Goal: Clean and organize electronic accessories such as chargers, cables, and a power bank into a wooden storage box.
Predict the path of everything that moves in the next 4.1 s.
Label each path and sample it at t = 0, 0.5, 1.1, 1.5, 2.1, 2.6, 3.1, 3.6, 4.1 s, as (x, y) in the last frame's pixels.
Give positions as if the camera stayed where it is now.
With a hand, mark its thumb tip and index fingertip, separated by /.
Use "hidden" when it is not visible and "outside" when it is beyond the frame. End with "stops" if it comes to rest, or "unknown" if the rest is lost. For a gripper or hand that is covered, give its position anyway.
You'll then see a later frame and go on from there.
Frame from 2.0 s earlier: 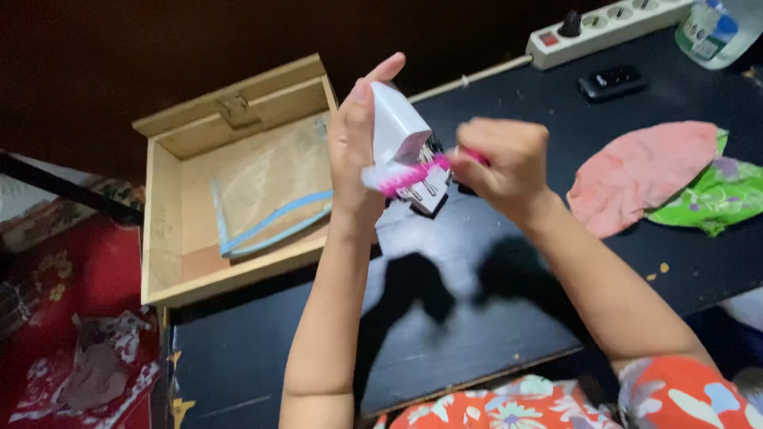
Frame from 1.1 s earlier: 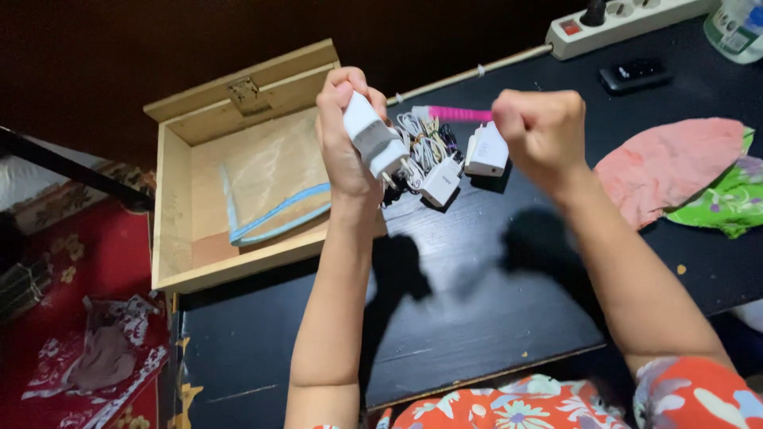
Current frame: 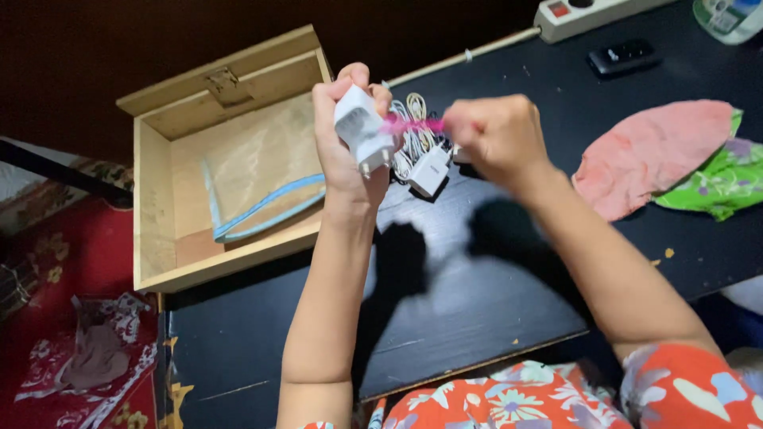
white wall charger: (362, 127) (388, 116) (397, 119) (386, 109) (395, 112) (394, 60) (381, 64) (396, 71) (390, 74)
pink cleaning brush: (434, 124) (455, 125) (445, 146) (483, 76) (464, 111) (467, 89) (487, 84) (469, 92) (491, 71)
left hand: (337, 77)/(361, 85) (323, 67)/(384, 93) (337, 73)/(391, 102) (327, 67)/(391, 101) (343, 75)/(406, 104) (371, 70)/(362, 46) (360, 77)/(346, 54) (374, 72)/(371, 53) (360, 72)/(365, 57)
right hand: (448, 120)/(458, 130) (460, 122)/(513, 116) (443, 147)/(511, 131) (504, 85)/(533, 99) (470, 106)/(507, 108) (480, 93)/(496, 116) (502, 82)/(505, 104) (481, 91)/(499, 107) (504, 68)/(525, 96)

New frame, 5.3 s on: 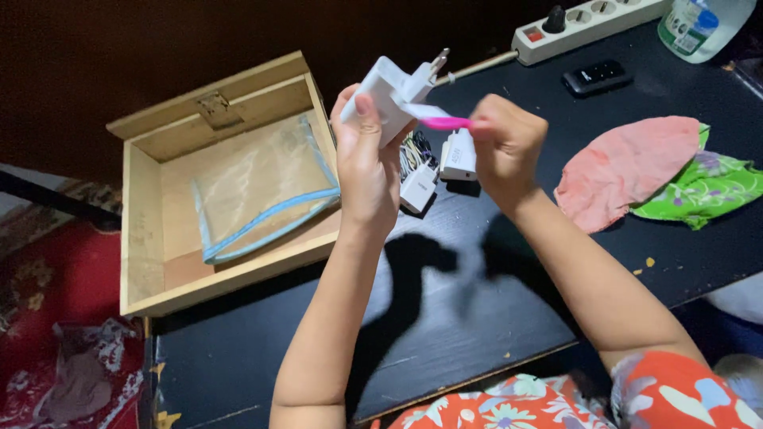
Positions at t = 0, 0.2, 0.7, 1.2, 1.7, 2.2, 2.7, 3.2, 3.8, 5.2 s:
white wall charger: (385, 100) (387, 95) (380, 89) (381, 92) (423, 112) (395, 107) (389, 102) (375, 108) (372, 111) (378, 127)
pink cleaning brush: (460, 123) (490, 99) (470, 94) (459, 121) (513, 91) (471, 97) (471, 79) (454, 96) (441, 102) (482, 111)
left hand: (354, 102)/(367, 81) (343, 99)/(374, 70) (341, 92)/(375, 80) (344, 97)/(365, 81) (417, 111)/(426, 90) (413, 125)/(398, 79) (406, 114)/(388, 64) (373, 117)/(366, 73) (373, 121)/(360, 68) (342, 89)/(388, 111)
right hand: (472, 114)/(481, 129) (503, 102)/(511, 119) (478, 91)/(495, 114) (478, 114)/(498, 130) (470, 112)/(451, 102) (486, 105)/(481, 108) (482, 77)/(504, 104) (468, 92)/(474, 124) (451, 103)/(461, 122) (498, 109)/(503, 127)

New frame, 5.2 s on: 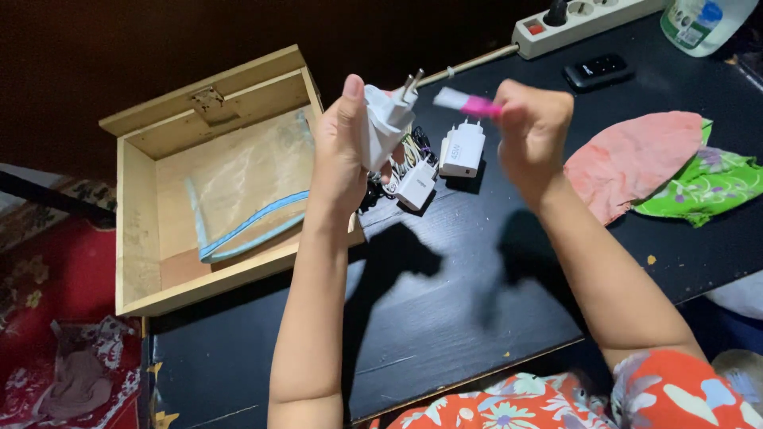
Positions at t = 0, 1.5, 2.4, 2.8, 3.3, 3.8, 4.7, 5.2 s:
white wall charger: (384, 124) (388, 128) (392, 111) (381, 119) (442, 125) (519, 139) (503, 177) (503, 177)
pink cleaning brush: (491, 110) (479, 87) (455, 113) (478, 94) (492, 67) (515, 100) (629, 44) (424, 102)
black power bank: (597, 72) (597, 72) (597, 72) (597, 72) (597, 72) (597, 72) (606, 69) (428, 130)
left hand: (348, 84)/(394, 107) (360, 80)/(395, 110) (355, 86)/(390, 67) (346, 90)/(394, 71) (408, 104)/(421, 85) (417, 106)/(396, 72) (415, 119)/(417, 102) (393, 106)/(444, 106)
right hand: (510, 108)/(512, 126) (496, 82)/(511, 108) (462, 115)/(471, 123) (494, 102)/(493, 108) (445, 111)/(441, 97) (507, 130)/(523, 131) (575, 80)/(634, 54) (425, 175)/(429, 99)

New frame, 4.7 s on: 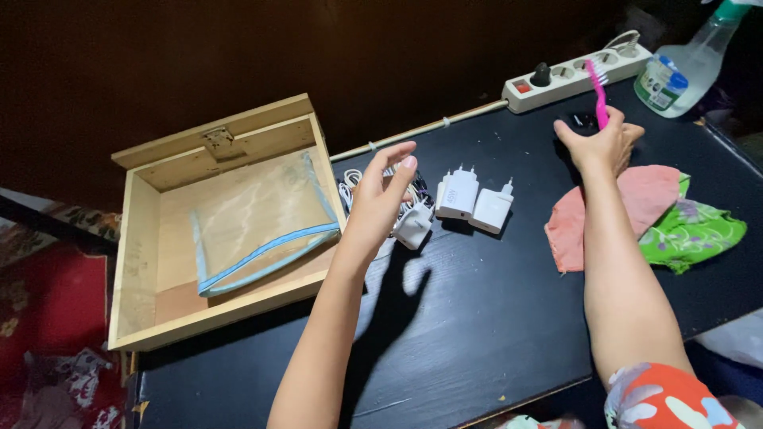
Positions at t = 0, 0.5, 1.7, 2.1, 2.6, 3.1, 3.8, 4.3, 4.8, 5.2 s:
pink cleaning brush: (601, 101) (427, 150) (582, 175) stops
black power bank: (584, 124) (452, 188) (417, 198) (280, 196) (310, 162) (315, 176) (420, 208) (471, 231) (452, 251) (480, 282)
pink and green cloth: (647, 214) (647, 214) (440, 197) (350, 175) (346, 190) (350, 186) (435, 154) (480, 139) (471, 152) (445, 174)
left hand: (412, 160)/(413, 144) (390, 146)/(438, 149) (395, 148)/(417, 102) (318, 170)/(364, 110) (313, 188)/(354, 138) (350, 189)/(372, 131) (376, 179)/(393, 118) (449, 201)/(430, 121) (453, 207)/(431, 120) (396, 179)/(430, 205)
right hand: (554, 129)/(605, 109) (421, 214)/(427, 143) (463, 217)/(440, 165) (368, 234)/(351, 164) (364, 241)/(343, 188) (376, 239)/(349, 182) (414, 161)/(402, 121) (504, 139)/(456, 103) (454, 178)/(441, 146) (432, 193)/(446, 125)

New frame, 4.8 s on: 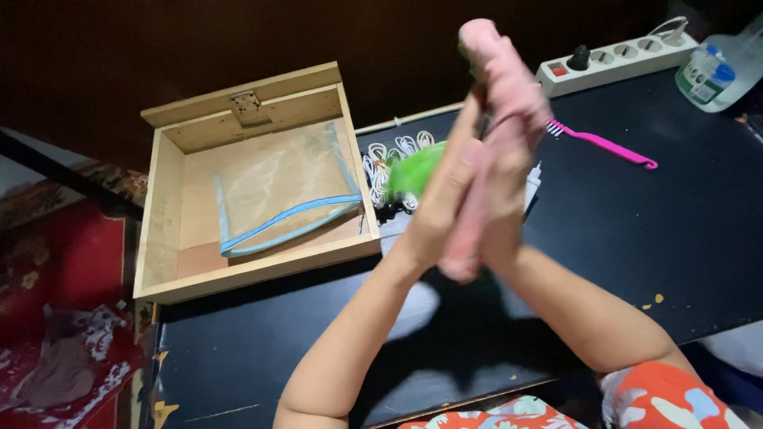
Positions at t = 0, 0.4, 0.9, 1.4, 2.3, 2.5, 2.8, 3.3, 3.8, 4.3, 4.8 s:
pink cleaning brush: (596, 141) (596, 141) (596, 141) (596, 141) (596, 141) (596, 141) (585, 144) (447, 180) (489, 113) (468, 160) (468, 204)
black power bank: (482, 125) (476, 152) (471, 177) (414, 123) (449, 169) (406, 144) (391, 115) (384, 133) (405, 160) (405, 193) (405, 189)
pink and green cloth: (498, 119) (472, 122) (515, 104) (493, 111) (581, 93) (700, 102) (683, 151) (675, 153) stops
left hand: (476, 163)/(461, 81) (420, 148)/(452, 179) (503, 216)/(494, 190) (438, 137)/(447, 118) (417, 128)/(450, 88) (358, 109)/(399, 78) (361, 98)/(375, 85) (356, 92)/(397, 85) (392, 106)/(426, 100) (412, 130)/(403, 148) (413, 133)/(399, 154)
right hand: (478, 148)/(468, 118) (457, 151)/(476, 85) (488, 75)/(489, 100) (460, 114)/(477, 73) (646, 81)/(697, 70) outside (593, 155)/(613, 138) (478, 162)/(481, 147) (508, 133)/(507, 145) (483, 179)/(498, 180) (496, 183)/(504, 188)

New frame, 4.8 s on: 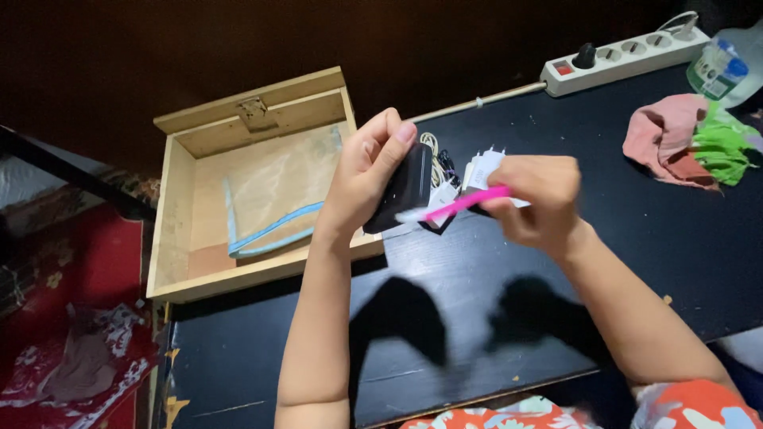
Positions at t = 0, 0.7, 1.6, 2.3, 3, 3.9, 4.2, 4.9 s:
pink cleaning brush: (467, 201) (496, 128) (515, 115) (507, 157) (463, 214) (531, 111) (510, 119) (495, 155)
black power bank: (403, 188) (455, 181) (432, 155) (427, 159) (433, 169) (430, 137) (429, 137) (438, 143)
left hand: (409, 131)/(396, 153) (447, 135)/(436, 138) (420, 111)/(440, 115) (417, 114)/(437, 124) (428, 122)/(453, 133) (447, 150)/(438, 128) (448, 150)/(436, 126) (438, 158)/(441, 132)
right hand: (495, 180)/(505, 183) (462, 165)/(456, 158) (522, 120)/(538, 143) (526, 128)/(549, 147) (478, 200)/(511, 177) (528, 116)/(565, 143) (524, 119)/(557, 144) (534, 146)/(545, 158)

